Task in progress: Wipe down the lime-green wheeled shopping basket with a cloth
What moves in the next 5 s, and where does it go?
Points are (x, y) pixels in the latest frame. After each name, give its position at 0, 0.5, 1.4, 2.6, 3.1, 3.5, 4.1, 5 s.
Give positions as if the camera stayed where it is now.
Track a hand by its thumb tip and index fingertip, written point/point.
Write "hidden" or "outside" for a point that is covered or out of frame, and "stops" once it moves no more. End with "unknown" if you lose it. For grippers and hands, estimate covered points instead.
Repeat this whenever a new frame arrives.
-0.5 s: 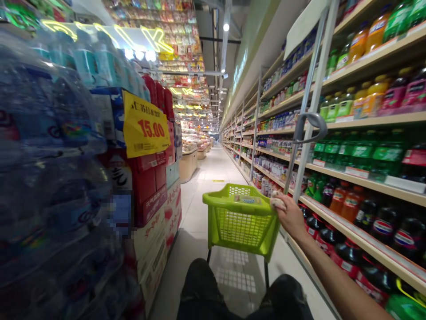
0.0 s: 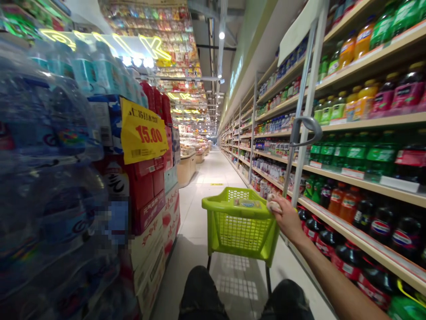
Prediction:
lime-green wheeled shopping basket: (241, 224) (242, 223) (247, 225) stops
small patterned cloth: (273, 205) (271, 204) (252, 203) (254, 201) (226, 197) (235, 198) (223, 197) (216, 198)
right hand: (276, 208)/(271, 201) (279, 212)/(272, 204) (262, 213)/(252, 205) (253, 213)/(257, 188) (269, 209)/(263, 199) stops

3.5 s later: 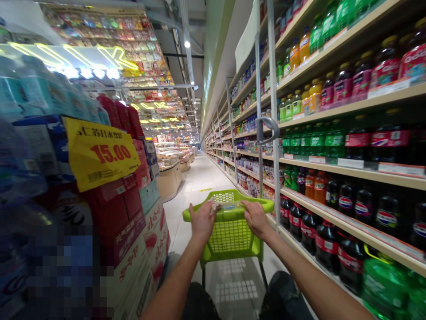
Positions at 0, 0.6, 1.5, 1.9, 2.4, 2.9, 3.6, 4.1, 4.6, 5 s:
lime-green wheeled shopping basket: (229, 228) (226, 230) (225, 231) (228, 229) (216, 229) (210, 237) (213, 237) (214, 238) (219, 233) (217, 222)
small patterned cloth: (214, 205) (202, 207) (195, 210) (215, 211) (217, 212) (218, 219) (231, 222) (213, 230) (195, 232) (219, 230)
left hand: (216, 209)/(217, 203) (206, 209)/(207, 204) (198, 211)/(200, 206) (212, 215)/(214, 209) (218, 220)/(222, 211) (219, 223)/(224, 213) (223, 230)/(230, 219) (204, 237)/(212, 226) (195, 244)/(203, 232) (213, 224)/(214, 219)
right hand: (246, 211)/(239, 202) (245, 212)/(239, 203) (245, 212)/(240, 203) (251, 204)/(247, 199) (244, 208)/(239, 207) (250, 208)/(248, 210) (249, 218)/(245, 214) (253, 219)/(248, 214) (261, 213)/(259, 210) (232, 229)/(231, 218)

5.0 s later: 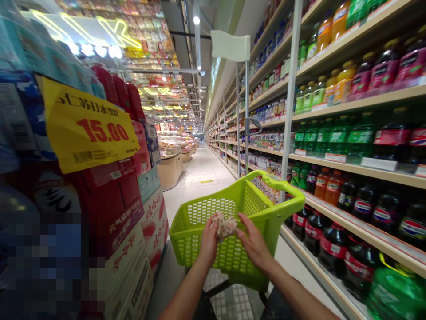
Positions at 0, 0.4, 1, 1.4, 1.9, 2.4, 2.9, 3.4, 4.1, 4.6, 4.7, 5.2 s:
lime-green wheeled shopping basket: (228, 228) (228, 228) (228, 228) (224, 219) (220, 223) (222, 226) (222, 229) (224, 226) (225, 225) (227, 224) stops
small patterned cloth: (224, 227) (236, 243) (257, 211) (268, 205) (262, 226) (256, 245) (235, 236) (195, 238) (202, 246) (223, 256) (220, 233) (236, 218)
left hand: (217, 220)/(218, 214) (228, 227)/(223, 214) (237, 236)/(235, 215) (217, 240)/(218, 217) (213, 245)/(215, 218) (212, 246)/(215, 220) (197, 249)/(199, 225) (169, 255)/(174, 233) (180, 247)/(183, 226) (203, 241)/(208, 221) (204, 241)/(209, 221) (216, 239)/(221, 219)
right hand: (239, 227)/(238, 215) (240, 241)/(235, 239) (266, 214)/(262, 202) (274, 218)/(264, 208) (271, 232)/(260, 225) (267, 241)/(252, 231) (245, 241)/(232, 234) (202, 246)/(191, 241) (206, 251)/(200, 246) (224, 250)/(217, 245) (227, 242)/(219, 235) (244, 234)/(235, 227)

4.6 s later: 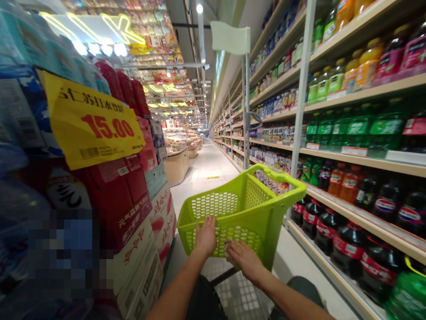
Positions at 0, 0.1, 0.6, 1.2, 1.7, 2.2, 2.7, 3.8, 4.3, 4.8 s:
small patterned cloth: (230, 250) (226, 227) (243, 213) (256, 232) (274, 222) (282, 215) (266, 211) (209, 247) (198, 250) (230, 236)
left hand: (209, 235)/(214, 215) (211, 235)/(215, 215) (222, 233)/(228, 213) (234, 233)/(239, 211) (240, 231)/(243, 209) (236, 233)/(239, 211) (225, 235)/(228, 213) (181, 244)/(188, 224) (171, 248)/(176, 227) (204, 235)/(210, 214)
right hand: (231, 245)/(224, 239) (234, 237)/(226, 230) (251, 229)/(242, 222) (264, 233)/(255, 227) (286, 223)/(276, 214) (290, 218)/(283, 208) (274, 221)/(265, 211) (209, 250)/(203, 245) (197, 254)/(192, 248) (235, 240)/(227, 234)

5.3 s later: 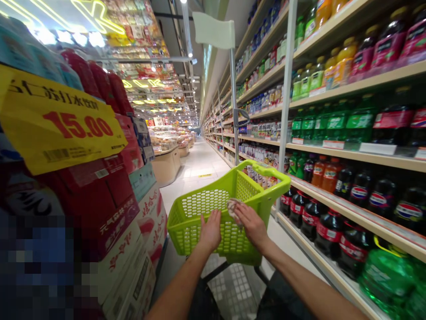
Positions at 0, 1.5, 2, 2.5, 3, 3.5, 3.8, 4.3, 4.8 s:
small patterned cloth: (235, 210) (258, 191) (255, 183) (274, 183) (279, 183) (274, 186) (238, 206) (237, 208) (234, 208)
left hand: (215, 232)/(220, 212) (227, 231)/(230, 209) (220, 235)/(224, 212) (220, 237)/(223, 213) (221, 238)/(223, 213) (221, 238)/(223, 213) (220, 239)/(223, 214) (220, 239)/(222, 214) (209, 239)/(210, 216)
right hand: (241, 225)/(233, 217) (264, 197)/(252, 193) (267, 188)/(256, 179) (276, 185)/(271, 184) (276, 185)/(271, 182) (276, 187)/(271, 184) (247, 208)/(240, 207) (244, 209)/(238, 207) (242, 209)/(235, 207)

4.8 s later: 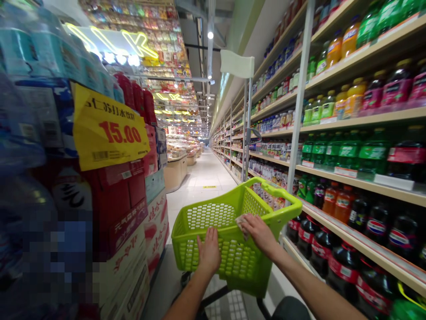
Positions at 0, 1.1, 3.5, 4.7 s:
lime-green wheeled shopping basket: (230, 235) (234, 232) (244, 239) (243, 238)
small patterned cloth: (242, 223) (231, 228) hidden (191, 233)
right hand: (249, 225)/(242, 222) (235, 228)/(229, 219) (250, 240)/(245, 230) (250, 240)/(244, 230)

